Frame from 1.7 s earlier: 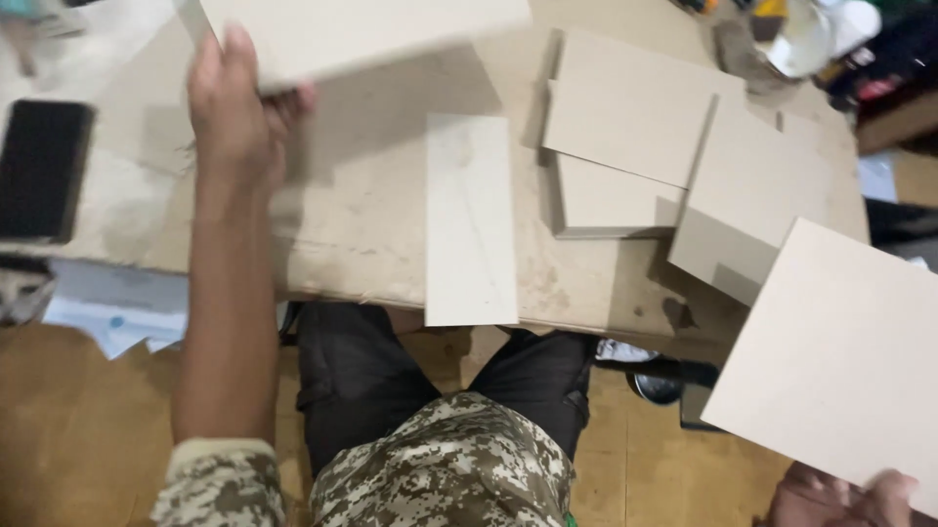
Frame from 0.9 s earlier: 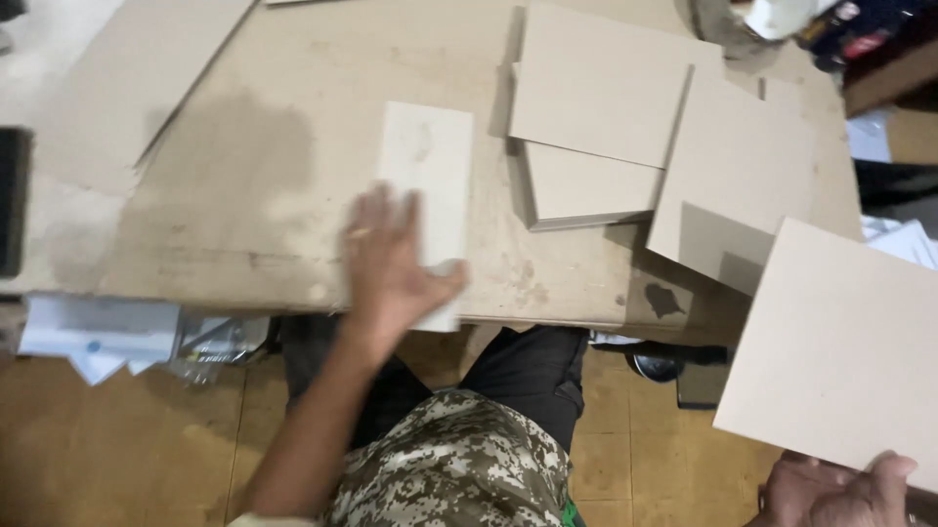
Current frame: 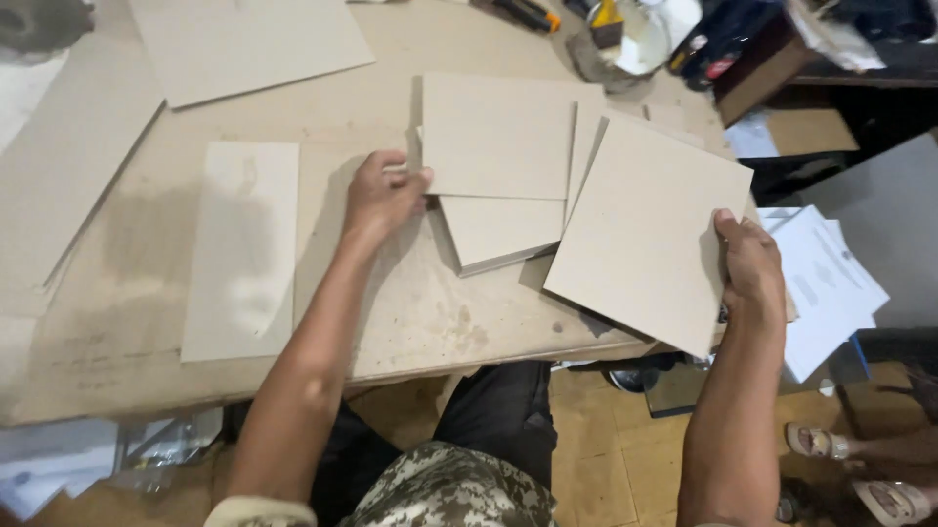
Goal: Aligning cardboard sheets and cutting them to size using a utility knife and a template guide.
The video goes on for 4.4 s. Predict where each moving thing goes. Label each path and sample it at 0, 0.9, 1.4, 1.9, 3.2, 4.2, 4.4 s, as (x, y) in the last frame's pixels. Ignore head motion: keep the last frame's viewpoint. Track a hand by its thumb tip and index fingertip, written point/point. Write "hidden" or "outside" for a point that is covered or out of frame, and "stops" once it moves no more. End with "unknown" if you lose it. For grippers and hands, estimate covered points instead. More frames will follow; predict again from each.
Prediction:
bundle of grey cardboard sheets: (652, 231) (491, 301) (395, 229) (409, 235) (403, 256) (422, 229) (420, 223)
grey cardboard sheet: (498, 136) (371, 306) hidden hidden hidden hidden hidden
left hand: (424, 170)/(403, 160) (345, 448)/(350, 415) (294, 294)/(255, 236) (290, 301)/(296, 258) (318, 297)/(283, 252) (319, 282)/(243, 240) (320, 279)/(243, 232)
right hand: (721, 211)/(714, 213) (579, 299)/(588, 289) (476, 262)/(488, 216) (470, 269)/(475, 268) (470, 264)/(481, 257) (486, 261)/(498, 271) (486, 259)/(499, 278)

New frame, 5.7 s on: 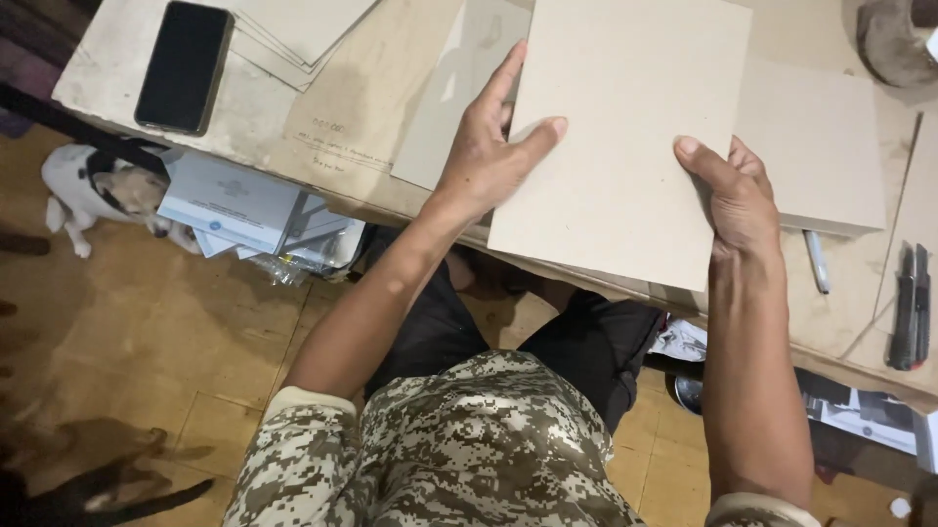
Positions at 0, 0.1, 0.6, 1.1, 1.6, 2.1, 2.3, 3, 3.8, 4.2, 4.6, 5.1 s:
bundle of grey cardboard sheets: (623, 139) (623, 139) (839, 226) (791, 298) (550, 242) (515, 237) (495, 227) (420, 161) stops
narrow white backing board: (454, 95) (454, 95) (470, 96) (521, 139) (541, 127) stops
left hand: (559, 122)/(519, 42) (559, 123)/(518, 42) (448, 148)/(431, 113) (531, 203)/(502, 171) (505, 163)/(489, 124) (480, 161)/(483, 140) (473, 150)/(464, 111) (461, 81)/(471, 59) (461, 88)/(463, 63) (459, 89)/(461, 47) (460, 85)/(495, 71) (665, 241)/(685, 155)
right hand: (680, 145)/(695, 138) (680, 146)/(694, 136) (900, 268)/(888, 249) (835, 337)/(841, 312) (591, 289)/(599, 305) (542, 308)/(538, 306) (504, 310)/(498, 313) (434, 263)/(410, 245) (435, 218)/(450, 168) (437, 214)/(445, 168) (441, 205)/(447, 165) (565, 233)/(589, 210)

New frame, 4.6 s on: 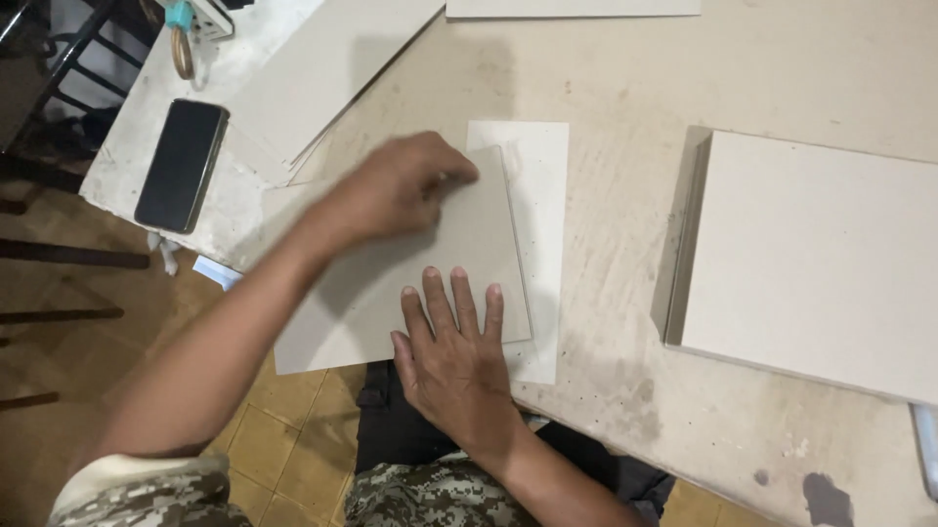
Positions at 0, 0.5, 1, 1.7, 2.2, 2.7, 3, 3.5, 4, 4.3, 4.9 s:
black utility knife: hidden hidden outside outside outside outside outside outside (638, 400) (270, 238) (492, 326)
long cardboard offcut strip: outside outside outside outside outside outside outside outside (747, 107) (303, 76) (312, 91)
left hand: (425, 202)/(470, 183) (679, 399)/(724, 281) (481, 304)/(481, 165) (481, 299)/(471, 181) (493, 303)/(475, 174) (477, 302)/(480, 160) (493, 312)/(486, 173) (491, 314)/(475, 191) (484, 311)/(471, 200) (470, 283)/(463, 192) (496, 314)/(484, 169)
right hand: (393, 339)/(405, 291) (544, 375)/(580, 347) outside outside outside outside outside outside (686, 294)/(709, 294) (313, 192)/(336, 206) (570, 356)/(604, 289)

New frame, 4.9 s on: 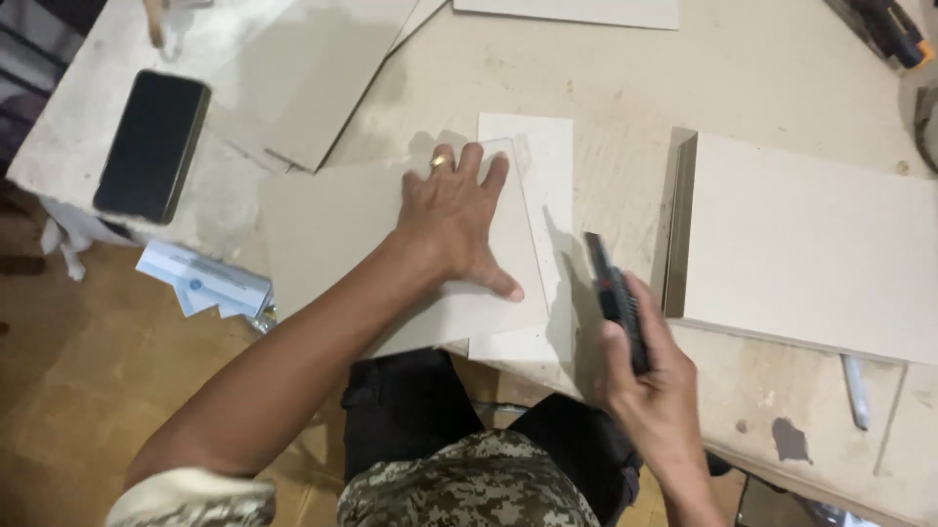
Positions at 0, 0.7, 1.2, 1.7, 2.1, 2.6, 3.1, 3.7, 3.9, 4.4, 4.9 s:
black utility knife: (617, 300) (535, 184) (529, 181) (526, 177) (523, 168) (541, 258) (553, 315) (557, 359) (558, 361) (618, 343) (539, 192)
right hand: (606, 335)/(628, 273) (548, 211)/(544, 166) (540, 203)/(538, 160) (536, 199)/(532, 156) (531, 190)/(527, 152) (545, 293)/(554, 243) (564, 371)/(568, 305) (561, 429)/(574, 360) (568, 430)/(582, 366) (617, 373)/(637, 332) (547, 230)/(552, 180)

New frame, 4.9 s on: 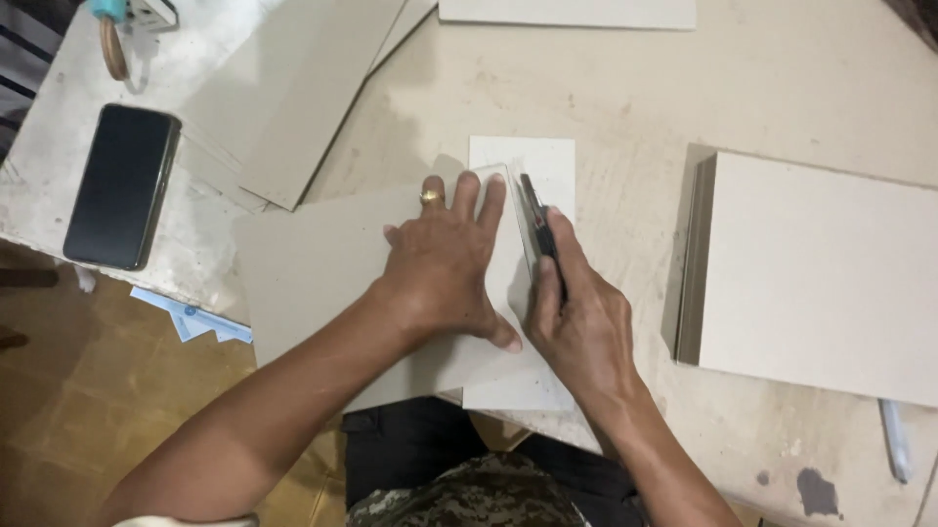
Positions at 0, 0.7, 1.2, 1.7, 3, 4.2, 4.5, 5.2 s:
black utility knife: (541, 227) (522, 211) (525, 237) (562, 328) (523, 210) (560, 380) (560, 406) (529, 216)
left hand: (513, 351)/(497, 184) (500, 346)/(493, 188) (505, 349)/(496, 187) (520, 352)/(497, 181) (488, 343)/(484, 197) (508, 343)/(487, 189) (506, 344)/(481, 190) (489, 340)/(482, 195)
right hand: (550, 269)/(555, 214) (538, 243)/(532, 197) (536, 271)/(528, 219) (564, 380)/(579, 314) (538, 246)/(530, 198) (579, 450)/(579, 378) (575, 488)/(581, 413) (547, 256)/(540, 204)

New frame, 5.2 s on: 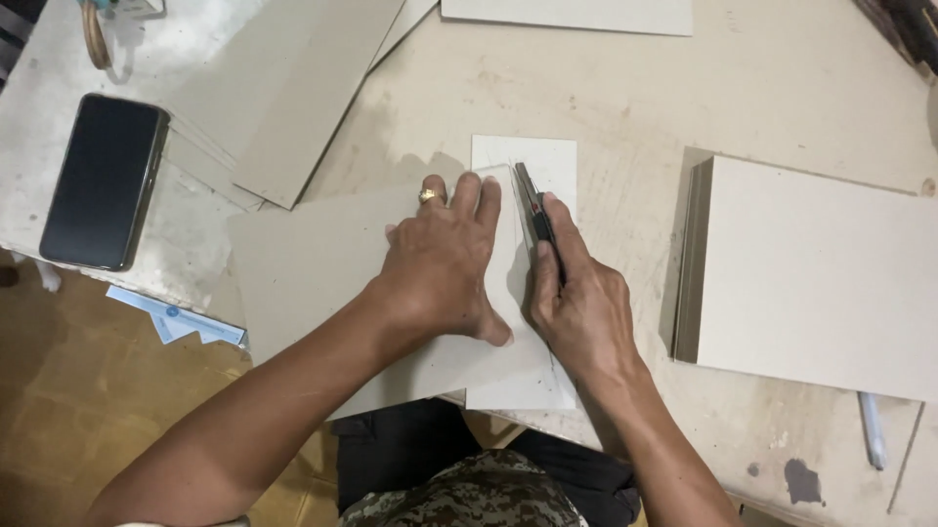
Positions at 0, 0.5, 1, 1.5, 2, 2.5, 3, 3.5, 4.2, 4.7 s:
black utility knife: (536, 217) (530, 214) (525, 210) (555, 340) (555, 347) (554, 349) (562, 372) (566, 406) (536, 226) (530, 219)
left hand: (497, 340)/(488, 195) (494, 337)/(488, 196) (492, 338)/(487, 193) (507, 348)/(494, 196) (511, 347)/(507, 165) (509, 345)/(509, 203) (511, 346)/(483, 187) stops
right hand: (555, 256)/(547, 204) (545, 251)/(537, 200) (545, 252)/(530, 202) (568, 395)/(572, 329) (566, 410)/(569, 337) (565, 407)/(567, 336) (573, 438)/(577, 366) (579, 486)/(587, 413) (551, 261)/(544, 206) (549, 253)/(538, 201)

